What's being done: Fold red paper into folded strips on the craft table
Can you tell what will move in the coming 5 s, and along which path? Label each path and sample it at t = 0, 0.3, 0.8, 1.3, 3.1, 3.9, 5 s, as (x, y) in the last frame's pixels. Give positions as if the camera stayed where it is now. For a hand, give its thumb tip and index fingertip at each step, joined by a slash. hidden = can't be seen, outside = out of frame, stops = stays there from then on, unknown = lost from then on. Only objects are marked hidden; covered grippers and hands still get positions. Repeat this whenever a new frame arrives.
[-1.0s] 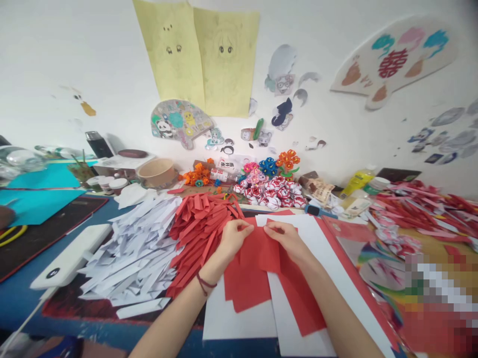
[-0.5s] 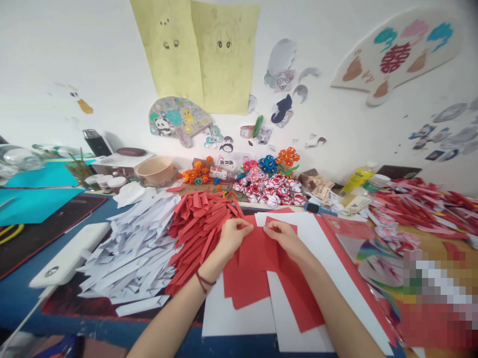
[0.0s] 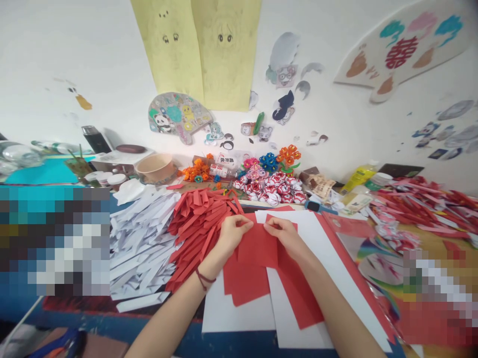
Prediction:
red paper piece: (258, 246) (259, 247) (259, 252) (260, 249) (257, 228) (247, 216) (245, 212)
right hand: (263, 224)/(270, 232) (262, 225)/(263, 230) (261, 229)/(261, 231) (262, 228)/(263, 230) (265, 221)/(263, 218) (268, 220)/(267, 222) (270, 220)/(270, 221)

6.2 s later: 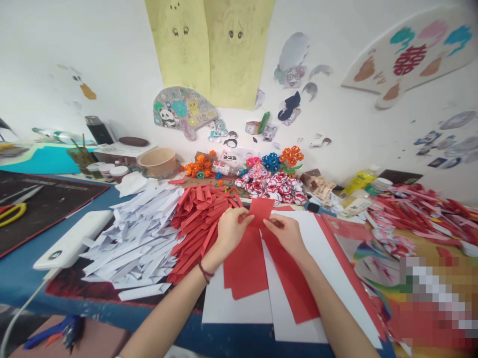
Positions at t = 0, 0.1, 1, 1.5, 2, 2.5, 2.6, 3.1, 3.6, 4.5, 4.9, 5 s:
red paper piece: (260, 213) (259, 215) (255, 214) (249, 223) hidden hidden hidden hidden hidden hidden hidden hidden
red paper sheet: hidden hidden (273, 238) (273, 235) (280, 228) (276, 226) (275, 221) (269, 218) (272, 212) (258, 229) stops
left hand: (253, 217)/(251, 219) (252, 218)/(250, 219) (251, 214)/(247, 221) (245, 214)/(240, 224) (255, 226)/(252, 225) (263, 223)/(260, 226) (259, 219)/(256, 225) (252, 221)/(257, 204) (260, 230)/(271, 215) (258, 216)/(258, 217) stops
right hand: (265, 220)/(266, 225) (265, 221)/(265, 226) (270, 216)/(268, 218) (277, 227)/(284, 221) (287, 213)/(288, 214) (284, 211)/(285, 213) (282, 212)/(281, 209) (272, 216)/(272, 221) (283, 210)/(273, 217) (269, 221)/(268, 227) stops

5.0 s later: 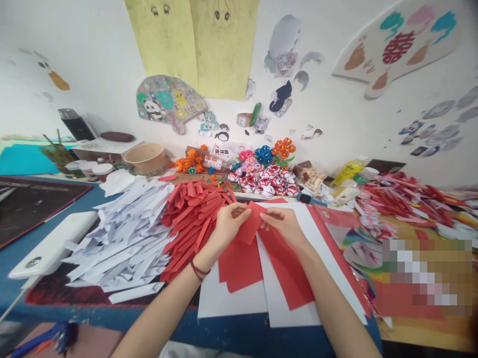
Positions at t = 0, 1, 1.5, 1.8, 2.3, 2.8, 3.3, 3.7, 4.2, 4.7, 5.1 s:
red paper sheet: (251, 223) (251, 223) (251, 224) (251, 225) (254, 229) (252, 236) (255, 230) (257, 227) (259, 222) (262, 216) (265, 213)
left hand: (251, 211)/(250, 211) (251, 211)/(250, 211) (252, 211)/(250, 211) (252, 211)/(250, 211) (254, 210)/(252, 213) (251, 208)/(249, 216) (250, 211)/(250, 216) (253, 213)/(251, 219) (254, 215)/(250, 222) stops
right hand: (262, 215)/(262, 222) (262, 216)/(262, 223) (262, 215)/(262, 222) (263, 216)/(262, 222) (263, 217)/(266, 225) (260, 222)/(262, 229) (262, 217)/(264, 223) (266, 214)/(266, 218) (268, 211)/(269, 214) (273, 209)/(274, 211) (279, 206)/(280, 208)

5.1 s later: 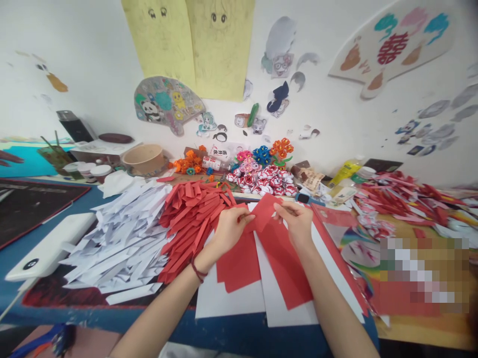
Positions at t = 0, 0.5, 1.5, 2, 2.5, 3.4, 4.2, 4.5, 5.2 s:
red paper sheet: (263, 213) (258, 214) (265, 225) (266, 218) (263, 234) (259, 232) (255, 224) (264, 239) (257, 229)
left hand: (254, 216)/(251, 223) (246, 211)/(250, 215) (251, 225)/(253, 228) (253, 213)/(253, 217) (252, 216)/(251, 223) (250, 215)/(249, 220) (245, 209)/(244, 215) (254, 220)/(254, 226) (249, 213)/(250, 217)
right hand: (277, 205)/(277, 207) (268, 210)/(267, 211) (270, 211)/(273, 217) (278, 204)/(284, 213) (262, 220)/(260, 222) (260, 221)/(259, 224) (267, 212)/(263, 217) (259, 224)/(261, 231) (268, 227)/(271, 234)

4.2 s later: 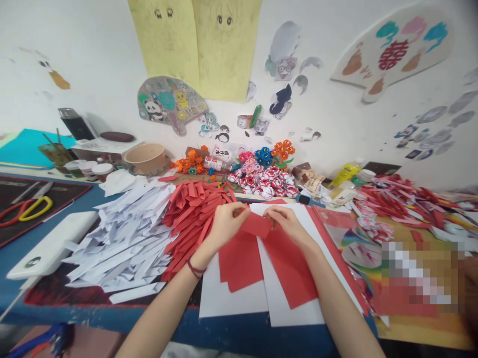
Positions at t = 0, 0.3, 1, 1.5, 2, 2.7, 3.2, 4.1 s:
red paper sheet: (258, 225) (266, 240) (259, 230) (256, 219) (260, 224) (271, 212) (266, 219) (259, 228)
left hand: (247, 209)/(247, 216) (257, 221)/(257, 227) (252, 213)/(252, 218) (242, 205)/(244, 207) (250, 220)/(250, 226) (243, 216)/(244, 221) (266, 231)/(264, 208) (257, 216)/(257, 218)
right hand: (269, 212)/(265, 218) (261, 225)/(263, 231) (270, 228)/(273, 234) (267, 219)/(262, 225) (267, 217)/(267, 222) (282, 205)/(282, 209) (266, 213)/(266, 216) (267, 214)/(264, 216)

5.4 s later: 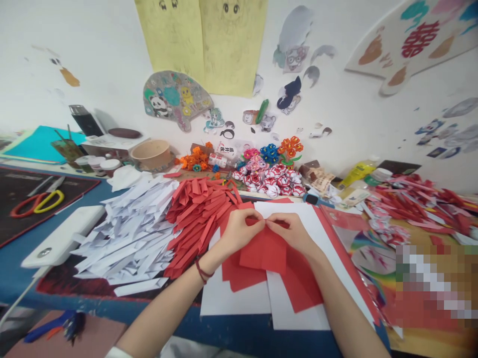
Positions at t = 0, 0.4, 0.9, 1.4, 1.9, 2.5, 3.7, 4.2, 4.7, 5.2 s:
red paper sheet: (264, 249) (265, 245) (266, 245) (269, 243) (263, 229) (265, 223) (265, 218) (264, 219) (264, 214) (266, 212)
left hand: (263, 222)/(266, 224) (264, 220)/(266, 222) (266, 219)/(267, 220) (267, 219)/(268, 220) (260, 209)/(260, 211) (254, 206)/(255, 210) (256, 209)/(251, 219) (254, 208)/(240, 220) (256, 206)/(248, 215) (258, 210)/(242, 220)
right hand: (268, 222)/(265, 228) (270, 220)/(267, 226) (272, 219)/(269, 226) (272, 219)/(270, 224) (275, 213)/(272, 217) (277, 209)/(274, 213) (277, 210)/(272, 214) (279, 209)/(275, 215) (273, 215)/(273, 224) (274, 214)/(272, 219)

